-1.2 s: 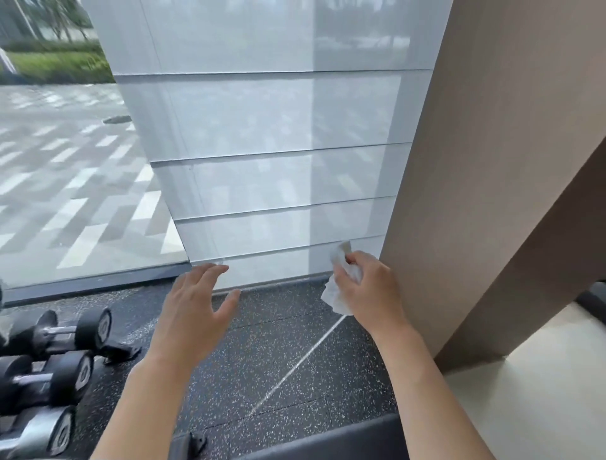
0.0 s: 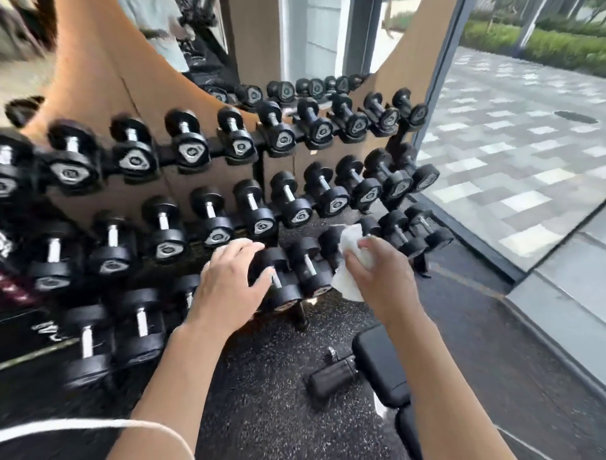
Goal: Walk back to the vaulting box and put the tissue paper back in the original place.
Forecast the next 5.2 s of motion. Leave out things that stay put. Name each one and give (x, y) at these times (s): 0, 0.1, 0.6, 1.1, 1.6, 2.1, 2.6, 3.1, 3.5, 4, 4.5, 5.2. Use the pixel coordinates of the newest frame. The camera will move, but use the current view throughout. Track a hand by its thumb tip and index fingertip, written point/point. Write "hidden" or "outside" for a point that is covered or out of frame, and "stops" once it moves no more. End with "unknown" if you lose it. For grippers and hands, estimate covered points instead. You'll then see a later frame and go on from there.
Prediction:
white tissue paper: (349, 264) (296, 262) (138, 260) (92, 209) outside outside outside outside outside outside outside outside
left hand: (267, 267)/(261, 246) (213, 273)/(209, 251) (37, 304)/(29, 287) outside outside outside outside outside outside outside outside outside
right hand: (347, 253)/(354, 247) (292, 249)/(301, 244) (127, 249)/(140, 242) (82, 199)/(90, 198) outside outside outside outside outside outside outside outside

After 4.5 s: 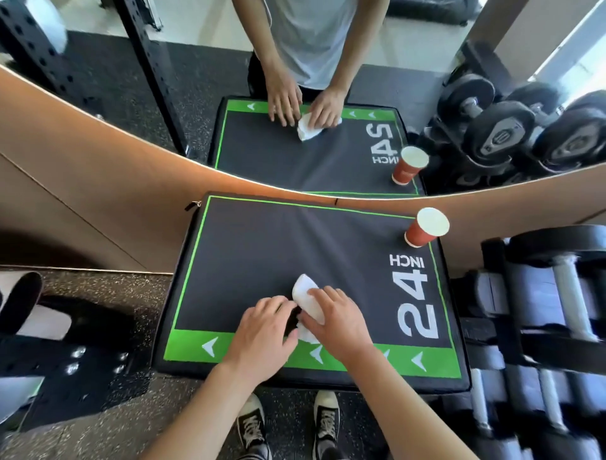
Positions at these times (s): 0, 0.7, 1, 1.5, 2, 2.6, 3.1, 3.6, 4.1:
white tissue paper: (308, 305) (338, 307) (343, 312) (344, 309) (346, 308) (333, 297) (238, 264) stops
left hand: (298, 327)/(296, 303) (329, 329)/(327, 304) (328, 295)/(325, 280) (325, 299)/(322, 281) (327, 300)/(327, 277) (310, 304)/(318, 285) (221, 290)/(219, 272) (230, 284)/(232, 261) (229, 285)/(231, 262)
right hand: (300, 312)/(311, 297) (355, 317)/(356, 303) (362, 295)/(362, 290) (366, 276)/(362, 275) (362, 288)/(364, 274) (338, 308)/(345, 296) (249, 279)/(250, 258) (261, 278)/(253, 262) (259, 285)/(251, 264)

